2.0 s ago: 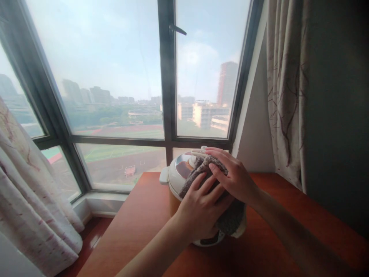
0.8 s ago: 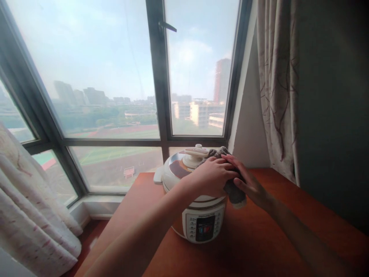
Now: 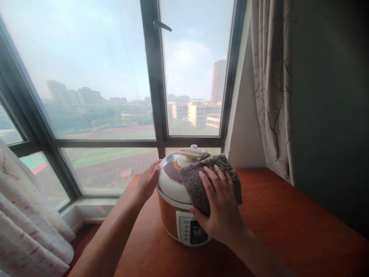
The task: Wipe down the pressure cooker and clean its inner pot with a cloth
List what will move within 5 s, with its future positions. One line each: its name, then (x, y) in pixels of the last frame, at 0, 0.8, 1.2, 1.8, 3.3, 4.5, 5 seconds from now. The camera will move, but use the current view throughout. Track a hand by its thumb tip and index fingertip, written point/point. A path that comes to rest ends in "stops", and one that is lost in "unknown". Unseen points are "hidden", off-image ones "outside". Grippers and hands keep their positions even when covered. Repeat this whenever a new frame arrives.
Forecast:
gray cleaning cloth: (210, 182) (215, 153) (217, 158) (207, 179) (227, 164) (205, 150) (202, 150)
right hand: (193, 206)/(199, 173) (217, 156)/(213, 153) (222, 162)/(217, 157) (205, 202)/(202, 179) (229, 172)/(228, 162) (207, 145)/(204, 150) (194, 141)/(194, 147)

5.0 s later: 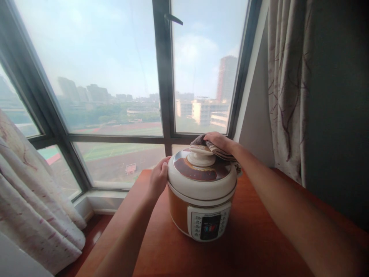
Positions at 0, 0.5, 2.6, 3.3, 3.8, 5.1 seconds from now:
gray cleaning cloth: (212, 147) (226, 156) (174, 150) (174, 162) (178, 156) (176, 172)
left hand: (166, 162)/(174, 158) (166, 163)/(174, 159) (165, 164)/(167, 156) (170, 153)/(175, 150) (180, 146)/(185, 146) (174, 199)/(179, 169)
right hand: (204, 138)/(204, 144) (228, 158)/(220, 152) (173, 147)/(175, 152) (187, 167)/(167, 165) (200, 146)/(196, 144) (196, 147)/(193, 147)

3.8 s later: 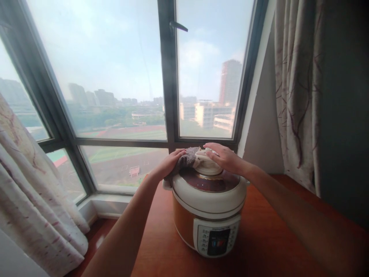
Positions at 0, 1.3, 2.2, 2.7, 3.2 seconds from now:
gray cleaning cloth: (183, 162) (183, 180) (183, 181) (200, 206) (181, 166)
left hand: (186, 152)/(191, 152) (180, 209)/(186, 177) (183, 200)/(184, 178) (209, 240)/(218, 218) (180, 178)/(181, 162)
right hand: (207, 152)/(202, 150) (203, 153)/(199, 152) (203, 153)/(199, 153) (212, 144)/(206, 148) (218, 141)/(211, 147)

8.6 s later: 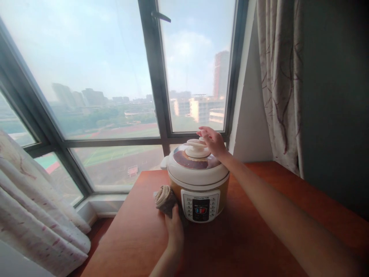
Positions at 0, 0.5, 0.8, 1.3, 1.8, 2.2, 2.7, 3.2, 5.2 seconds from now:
gray cleaning cloth: (168, 202) (176, 199) (186, 188) (199, 223) (217, 250) (215, 239) (258, 212) (200, 207) (227, 219)
left hand: (175, 203)/(172, 198) (189, 207)/(178, 191) (205, 207)/(197, 183) (199, 255)/(210, 236) (203, 267)/(221, 258) (209, 224)/(227, 219) (177, 154)/(181, 150) stops
right hand: (202, 132)/(198, 129) (227, 162)/(217, 155) (224, 187)/(216, 179) (231, 206)/(228, 195) (228, 231)/(219, 209) (215, 249)/(207, 223) (252, 204)/(250, 190) (189, 234)/(173, 212) (224, 226)/(213, 223)

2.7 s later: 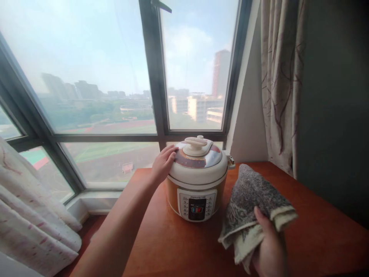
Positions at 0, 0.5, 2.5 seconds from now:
gray cleaning cloth: (255, 212) (197, 206) (223, 218)
right hand: (249, 204)/(247, 190) (184, 233)/(169, 211) (220, 225)/(209, 222)

